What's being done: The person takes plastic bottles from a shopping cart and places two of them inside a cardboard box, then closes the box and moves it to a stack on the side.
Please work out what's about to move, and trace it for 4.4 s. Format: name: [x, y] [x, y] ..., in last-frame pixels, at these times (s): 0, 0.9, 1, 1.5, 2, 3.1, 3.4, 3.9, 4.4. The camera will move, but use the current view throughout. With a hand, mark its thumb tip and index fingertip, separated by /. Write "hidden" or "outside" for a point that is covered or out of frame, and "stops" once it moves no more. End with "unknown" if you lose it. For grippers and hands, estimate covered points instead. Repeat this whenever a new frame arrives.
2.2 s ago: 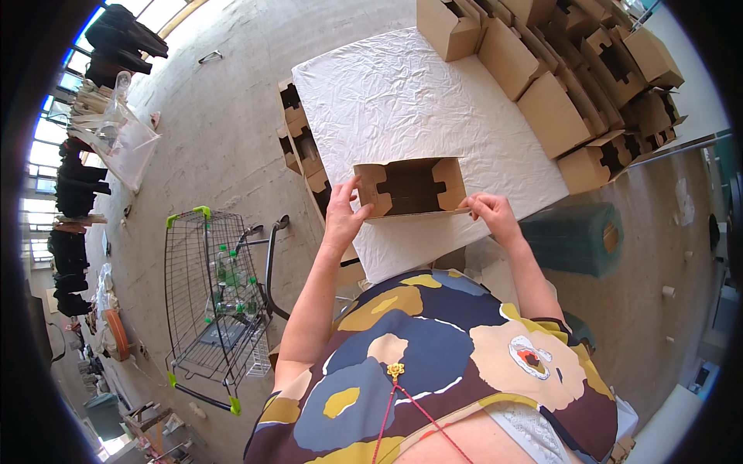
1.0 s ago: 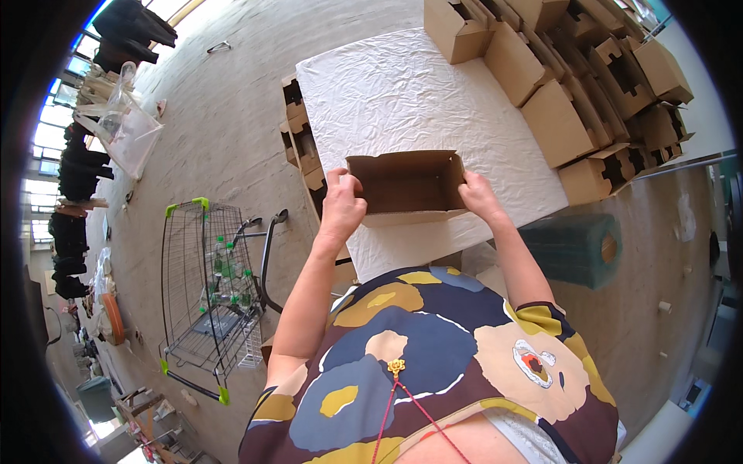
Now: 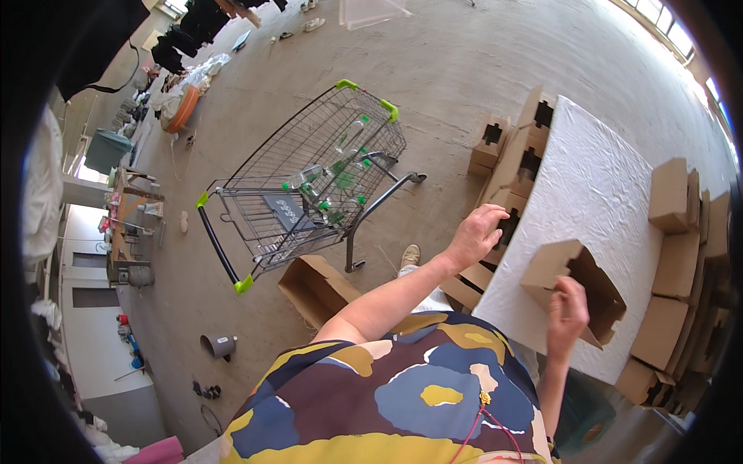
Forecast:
clear bottle with green cap: hidden [338, 187] [338, 187] [344, 180] [329, 154] [589, 317] hidden hidden hidden
left hand: [499, 231]/[505, 217] [364, 175]/[369, 166] [368, 174]/[374, 167] [361, 178]/[364, 176] [313, 150]/[308, 144] [576, 304]/[583, 294] [543, 286]/[547, 285] [549, 262]/[558, 257] [311, 159]/[311, 155]
right hand: [559, 294]/[560, 281] [423, 273]/[427, 262] [422, 277]/[427, 266] [424, 280]/[430, 270] [445, 275]/[447, 263] [568, 338]/[569, 332] [569, 333]/[569, 329] [565, 323]/[574, 315] [569, 280]/[575, 286]

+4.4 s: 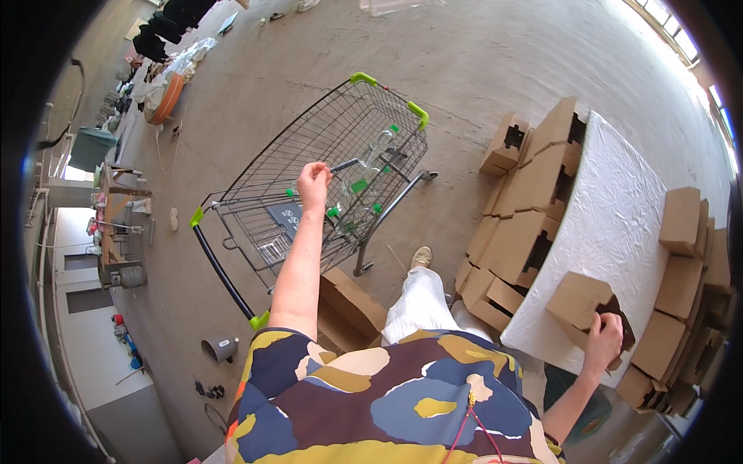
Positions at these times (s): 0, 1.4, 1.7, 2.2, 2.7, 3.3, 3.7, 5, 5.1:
brown cardboard box: [590, 313] [590, 313] [590, 313] [590, 313] [590, 313] [590, 313] [590, 313] [600, 325] [599, 324]
clear bottle with green cap: hidden [318, 189] [343, 146] [600, 325] [621, 356] [634, 342] [603, 328] [594, 313] [594, 313]
left hand: [325, 170]/[325, 164] [308, 190]/[301, 199] [315, 159]/[313, 168] [576, 318]/[571, 316] [647, 353]/[639, 342] [615, 362]/[645, 332] [584, 328]/[600, 310] [590, 309]/[602, 295] [590, 308]/[602, 291]
right hand: [598, 317]/[603, 322] [487, 287]/[490, 272] [492, 307]/[495, 293] [623, 361]/[632, 339] [606, 386]/[626, 350] [626, 359]/[639, 338] [614, 360]/[621, 353] [615, 348]/[623, 339] [614, 348]/[623, 336]

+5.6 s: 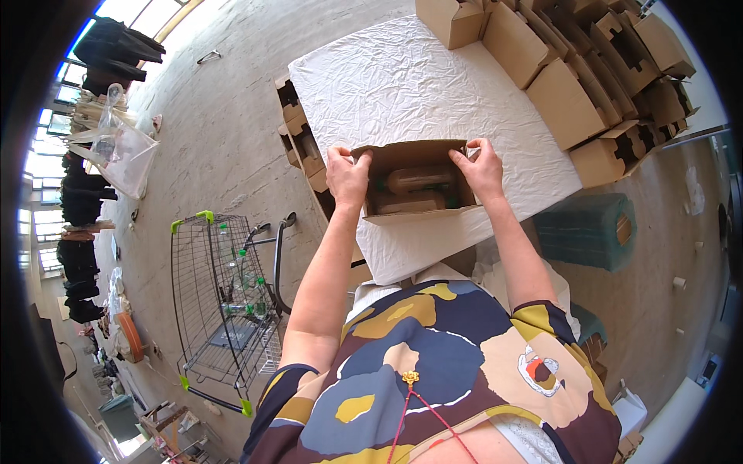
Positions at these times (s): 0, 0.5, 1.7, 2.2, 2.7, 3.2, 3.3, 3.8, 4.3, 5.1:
brown cardboard box: [414, 180] [415, 183] [418, 187] [426, 192] [409, 202] [292, 229] [277, 232] [250, 234] [255, 170] [280, 141]
left hand: [368, 153]/[347, 152] [371, 161]/[362, 150] [377, 186]/[356, 162] [385, 187]/[365, 178] [365, 197]/[350, 176] [256, 220]/[254, 196] [243, 223]/[242, 199] [213, 222]/[216, 204] [234, 153]/[240, 141] [268, 124]/[275, 120]
right hand: [453, 152]/[470, 153] [440, 167]/[443, 169] [455, 165]/[462, 153] [463, 159]/[458, 171] [456, 171]/[455, 176] [328, 214]/[348, 205] [308, 219]/[329, 210] [275, 223]/[292, 219] [276, 173]/[284, 183] [290, 158]/[300, 163]

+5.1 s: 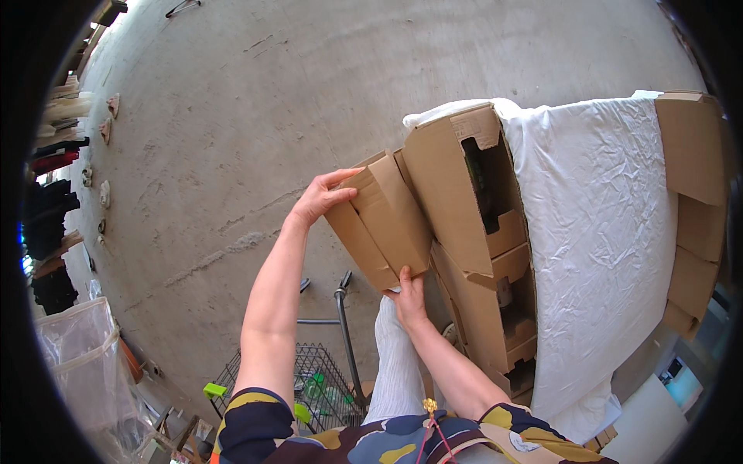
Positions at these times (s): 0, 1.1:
brown cardboard box: [377, 223] [395, 204]
left hand: [359, 193]/[362, 172] [383, 159]/[379, 151]
right hand: [407, 267]/[410, 257] [415, 236]/[411, 233]

